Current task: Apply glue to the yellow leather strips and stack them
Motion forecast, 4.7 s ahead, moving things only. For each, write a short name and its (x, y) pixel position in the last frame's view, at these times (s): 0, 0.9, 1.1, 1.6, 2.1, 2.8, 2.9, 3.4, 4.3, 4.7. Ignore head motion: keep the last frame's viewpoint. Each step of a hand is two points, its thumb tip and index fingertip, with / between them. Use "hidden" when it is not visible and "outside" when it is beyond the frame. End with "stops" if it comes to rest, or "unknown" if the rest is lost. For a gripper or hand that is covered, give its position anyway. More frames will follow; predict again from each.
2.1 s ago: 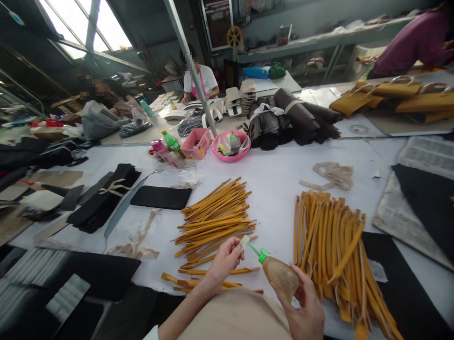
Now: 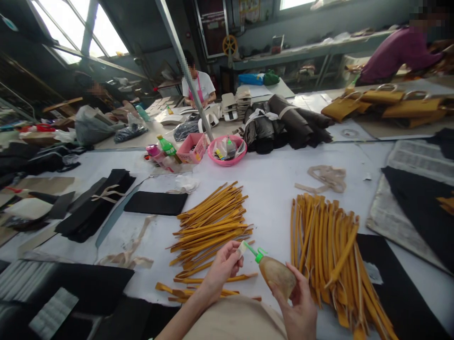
right hand: (274, 284)/(288, 267) (280, 286)/(295, 269) (276, 287)/(291, 269) (278, 285)/(293, 268) (277, 287)/(292, 269) (283, 280)/(295, 266) (283, 279)/(294, 266) (278, 281)/(289, 266) (275, 285)/(287, 268) (272, 282)/(285, 266)

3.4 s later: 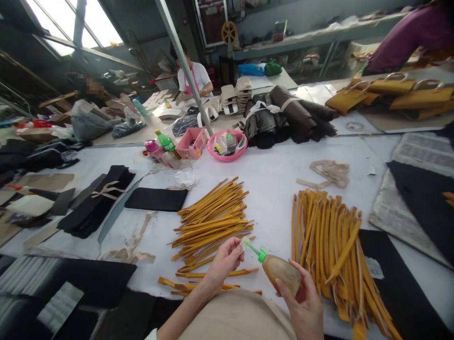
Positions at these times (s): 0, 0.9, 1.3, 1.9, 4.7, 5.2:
glue bottle with green nozzle: (279, 273) (277, 274) (273, 272) (290, 267) hidden hidden
yellow leather strip: (243, 245) (243, 245) (242, 246) (242, 245) (180, 257) (182, 247)
left hand: (246, 245)/(244, 248) (246, 245)/(245, 250) (245, 247)/(245, 251) (244, 246)/(244, 256) (182, 252)/(179, 269) (177, 246)/(184, 256)
right hand: (279, 278)/(290, 263) (275, 282)/(288, 264) (272, 279)/(285, 262) (293, 267)/(293, 260) unknown

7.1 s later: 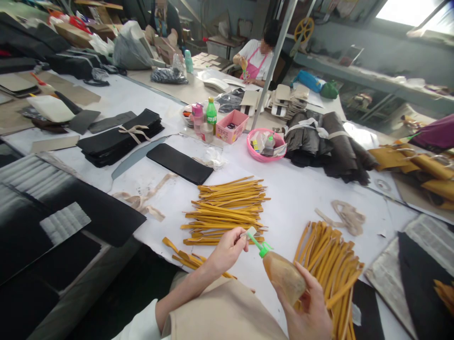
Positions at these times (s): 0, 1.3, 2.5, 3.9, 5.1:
left hand: (250, 236)/(248, 247) (248, 238)/(246, 248) (247, 234)/(246, 241) (250, 236)/(250, 237) (250, 236)/(250, 240)
right hand: (280, 281)/(299, 266) (277, 276)/(295, 262) (277, 281)/(295, 267) (280, 273)/(297, 262) (276, 276)/(290, 262)

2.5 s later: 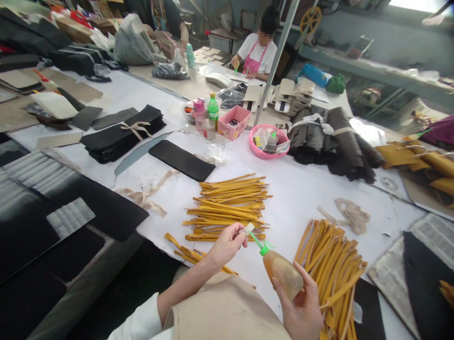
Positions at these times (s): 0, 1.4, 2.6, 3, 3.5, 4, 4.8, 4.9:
glue bottle with green nozzle: (282, 272) (287, 266) (280, 269) (284, 270) (299, 276) (323, 290) (311, 290) (309, 287)
yellow leather strip: (246, 230) (248, 232) (247, 233) (249, 234) (243, 229) (238, 231) (231, 238) (231, 238)
left hand: (248, 232)/(247, 239) (251, 233)/(251, 235) (252, 234)/(251, 237) (252, 236)/(250, 242) (248, 233)/(249, 230) (272, 231)/(270, 229) (233, 274)/(236, 272) (230, 273)/(231, 272)
right hand: (279, 278)/(297, 265) (282, 271)/(299, 260) (277, 274)/(292, 260) (282, 275)/(296, 259) (297, 281)/(309, 268) (323, 294)/(333, 288) (312, 291)/(320, 286) (308, 287)/(316, 282)

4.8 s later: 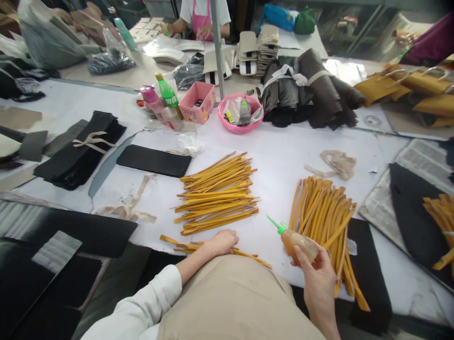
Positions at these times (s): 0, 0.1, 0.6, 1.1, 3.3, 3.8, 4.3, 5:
glue bottle with green nozzle: (298, 246) (295, 244) (295, 242) (295, 244) hidden hidden (275, 244) (273, 247)
yellow leather strip: (224, 249) (225, 251) (232, 233) (214, 235) (244, 221) (236, 219) stops
left hand: (232, 252)/(235, 249) (229, 252)/(230, 251) (240, 235)/(236, 236) (238, 242)/(238, 237) (247, 219)/(248, 227) (239, 219)/(241, 224) (234, 220)/(237, 223) (236, 219)/(237, 226)

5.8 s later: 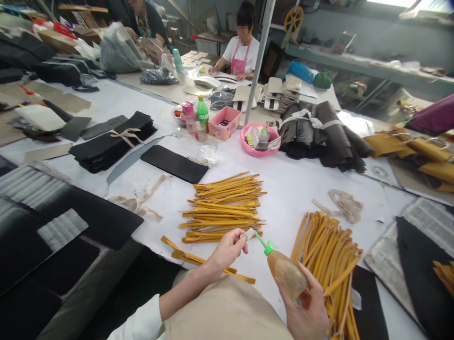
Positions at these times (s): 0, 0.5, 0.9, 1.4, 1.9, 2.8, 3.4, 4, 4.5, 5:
glue bottle with green nozzle: (285, 272) (277, 267) (282, 263) (282, 268) (278, 269) (281, 271) (280, 270) (284, 268) (283, 259) (283, 270)
right hand: (278, 277)/(296, 265) (276, 274)/(292, 260) (277, 269)/(295, 258) (276, 270)/(293, 258) (276, 274)/(290, 261) (278, 276)/(291, 263) (277, 275)/(293, 262) (280, 270)/(295, 257) (278, 265)/(293, 253) (279, 276)/(292, 261)

